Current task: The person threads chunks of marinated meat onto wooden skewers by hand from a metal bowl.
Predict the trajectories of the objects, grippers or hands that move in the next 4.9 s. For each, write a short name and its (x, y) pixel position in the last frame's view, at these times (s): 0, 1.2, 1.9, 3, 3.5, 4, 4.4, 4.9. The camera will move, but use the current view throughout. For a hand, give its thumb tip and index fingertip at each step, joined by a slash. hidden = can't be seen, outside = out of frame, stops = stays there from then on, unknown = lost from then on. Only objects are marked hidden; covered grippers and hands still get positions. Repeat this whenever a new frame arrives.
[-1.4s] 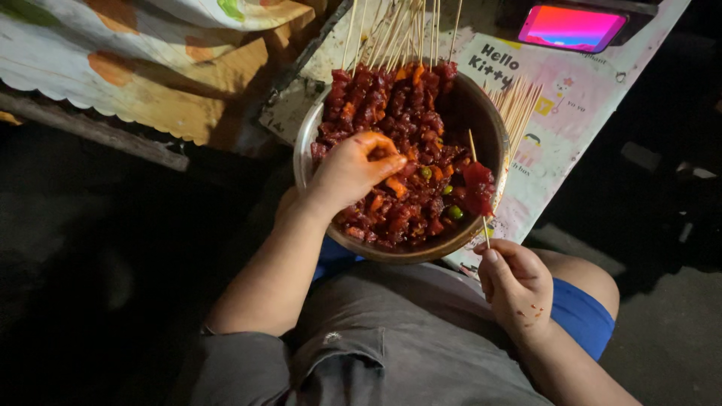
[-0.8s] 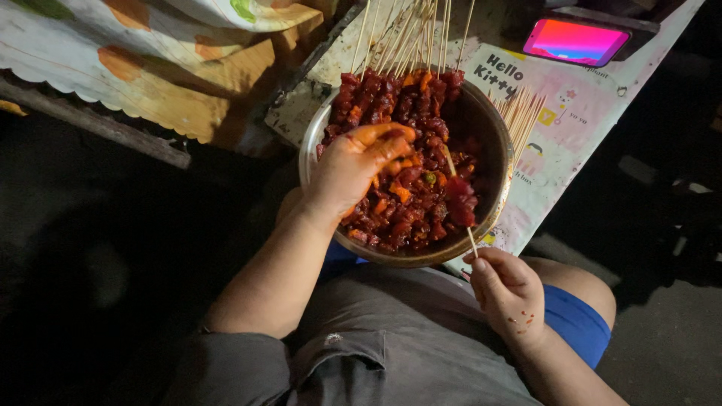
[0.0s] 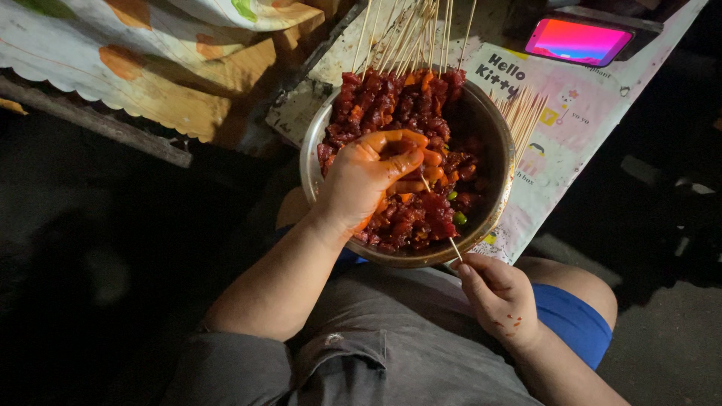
wooden skewer loaded with meat: (440, 217) (443, 217) (443, 213) (456, 203) (454, 200) (451, 204) (454, 209) (448, 214)
marinated meat chunk: (411, 153) (424, 185) (424, 184) (444, 166) (440, 162) (437, 161) (439, 166) (435, 187)
left hand: (412, 149)/(422, 139) (413, 163)/(431, 161) (405, 165)/(429, 156) (463, 220)/(473, 203) (466, 208)/(475, 208) (454, 202)/(467, 190) (453, 192)/(465, 193) (429, 163)/(447, 151)

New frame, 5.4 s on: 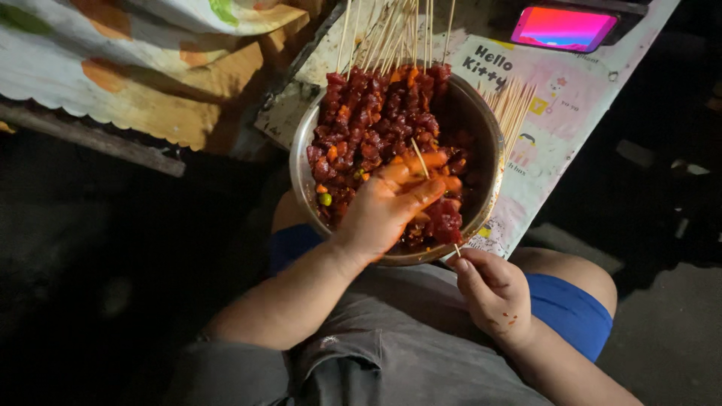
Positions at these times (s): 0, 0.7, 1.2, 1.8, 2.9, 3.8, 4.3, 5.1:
wooden skewer loaded with meat: (442, 210) (456, 208) (460, 208) (454, 207) (426, 225) (428, 224) stops
marinated meat chunk: (440, 208) (450, 190) (454, 190) (448, 189) (416, 210) (420, 210) stops
marinated meat chunk: hidden hidden hidden (371, 172) (366, 146) (387, 165) (391, 166) (406, 181)
left hand: (431, 184)/(443, 163) (369, 191)/(367, 186) (350, 219)/(361, 215) (376, 180)/(380, 173) (368, 139)/(383, 136) (383, 155)/(397, 155) (387, 159)/(397, 155) (402, 182)/(413, 168)
right hand: (461, 266)/(452, 261) (475, 261)/(464, 258) (478, 263)/(468, 260) (474, 264)/(464, 259) (453, 274)/(447, 272) stops

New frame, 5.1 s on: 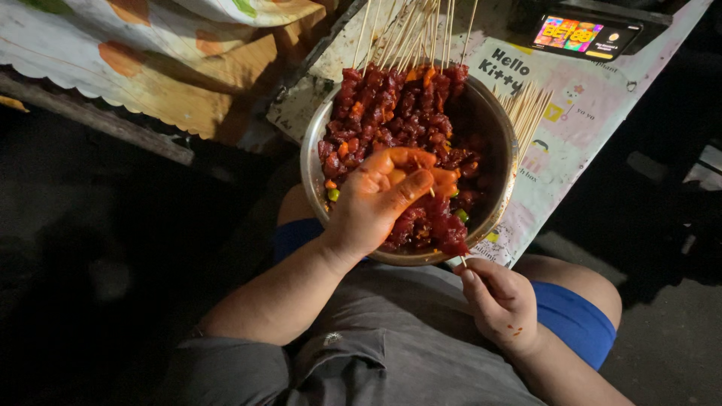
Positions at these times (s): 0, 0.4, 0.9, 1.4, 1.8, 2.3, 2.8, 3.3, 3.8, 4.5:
wooden skewer loaded with meat: (447, 223) (445, 217) (445, 216) (445, 216) (448, 204) (445, 201) (448, 204) (439, 217) (360, 90) (497, 60)
left hand: (421, 179)/(432, 165) (451, 208)/(457, 199) (434, 183)/(451, 186) (419, 173)/(443, 179) (460, 226)/(471, 203) (465, 238)/(473, 203) (445, 204)/(453, 165) (430, 202)/(443, 187) (369, 108)/(349, 108) (509, 71)/(508, 61)
right hand: (468, 276)/(457, 273) (470, 274)/(460, 270) (470, 274)/(462, 271) (469, 275)/(460, 271) (471, 270)/(462, 267) (468, 270)/(458, 266) (474, 266)/(464, 263) (500, 263)/(466, 267) (509, 263)/(482, 257) (513, 270)/(489, 267)

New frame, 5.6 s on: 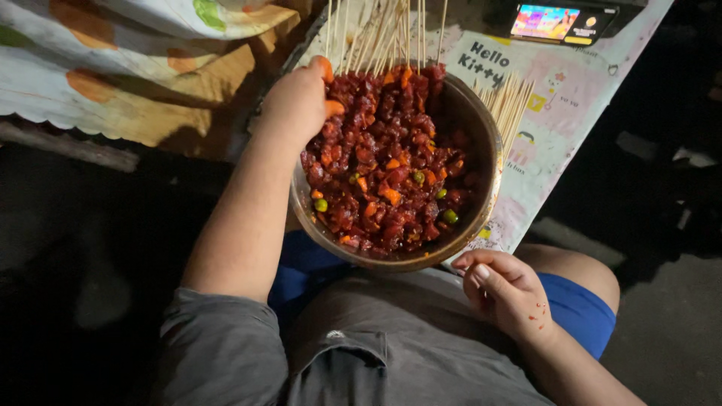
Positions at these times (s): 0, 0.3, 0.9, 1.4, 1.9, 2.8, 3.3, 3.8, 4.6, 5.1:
wooden skewer: hidden hidden hidden hidden hidden (562, 145) (439, 205) (423, 211) stops
left hand: (341, 109)/(325, 81) (341, 111)/(328, 94) (363, 181)/(356, 165) (332, 154)/(324, 142) (333, 168)/(328, 160) (347, 213)/(335, 210) (336, 216)/(326, 210) (345, 217)/(339, 209) (371, 204)/(363, 198) (366, 188)/(376, 171)
right hand: (480, 268)/(460, 265) (500, 245)/(485, 241) (499, 160)/(502, 169) (486, 163)/(490, 164) (484, 156)/(491, 162) (555, 240)/(544, 237) (472, 276)/(460, 264) (459, 272)/(447, 263) (456, 267)/(442, 259) (456, 265)/(445, 257)

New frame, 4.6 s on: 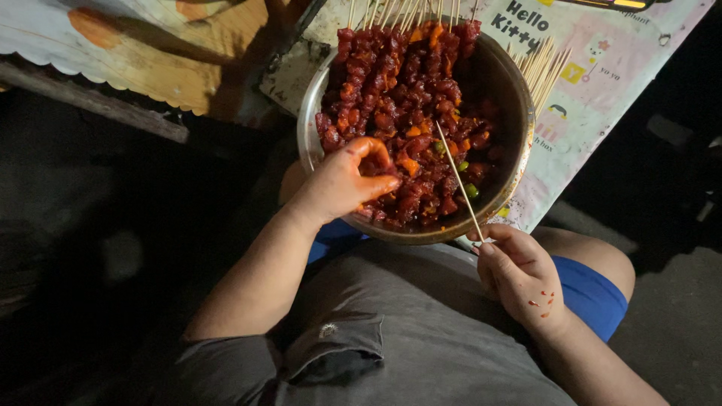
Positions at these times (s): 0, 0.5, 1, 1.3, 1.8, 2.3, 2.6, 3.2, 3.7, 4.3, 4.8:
wooden skewer: (459, 182) (457, 183) (437, 196) (434, 199) (430, 205) (435, 196) (438, 198) (415, 209) (404, 193) (406, 199) (426, 187)
marinated meat chunk: (376, 167) (384, 154) (393, 150) (389, 146) (401, 161) (416, 169) (425, 173) (370, 149) (354, 139) (363, 144) (403, 145)
left hand: (399, 176)/(391, 169) (395, 158)/(406, 141) (386, 137)/(401, 125) (387, 139)/(397, 128) (402, 163)/(412, 154) (404, 151)/(418, 150) (415, 161)/(430, 163) (357, 142)/(356, 128) (345, 130)/(345, 118) (357, 138)/(355, 125) (396, 135)/(398, 118)
right hand: (487, 247)/(471, 238) (487, 246)/(474, 236) (470, 252)/(463, 249) (470, 256)/(462, 254) (469, 258)/(463, 253) (467, 251)/(461, 244) (466, 250)/(461, 243) (576, 89)/(599, 40) (584, 66)/(619, 13) (569, 106)/(580, 78) (448, 238)/(446, 229)

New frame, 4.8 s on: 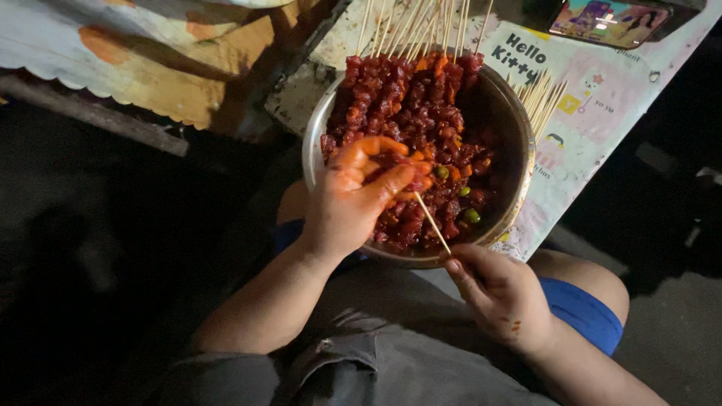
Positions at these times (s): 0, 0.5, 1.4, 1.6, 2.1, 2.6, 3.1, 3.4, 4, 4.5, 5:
wooden skewer: (429, 217) (430, 198) (463, 203) (460, 206) (460, 203) (463, 204) (453, 212) (451, 214) (431, 221) (431, 221) (442, 219)
marinated meat chunk: (408, 177) (432, 198) (461, 199) (458, 203) (459, 199) (462, 202) (451, 208) (448, 211) (430, 219) (430, 220) (439, 214)
small marinated meat chunk: hidden hidden hidden hidden (384, 180) (386, 176) (387, 154) (376, 139) (368, 135) (377, 140) (388, 144)
left hand: (403, 168)/(404, 151) (426, 184)/(447, 181) (401, 208)/(395, 201) (399, 212)/(392, 208) (401, 192)/(406, 182) (389, 184)/(408, 162) (395, 162)/(403, 158) (372, 145)/(385, 135) (385, 154)/(388, 129) (397, 168)/(400, 129) (398, 167)/(411, 132)
right hand: (448, 266)/(446, 256) (451, 258)/(444, 254) (493, 273)/(477, 273) (486, 272)/(472, 271) (483, 270)/(471, 269) (485, 269)/(471, 268) (479, 275)/(467, 273) (477, 277)/(466, 271) (465, 280)/(454, 278) (464, 281)/(453, 279) (470, 279)/(459, 276)

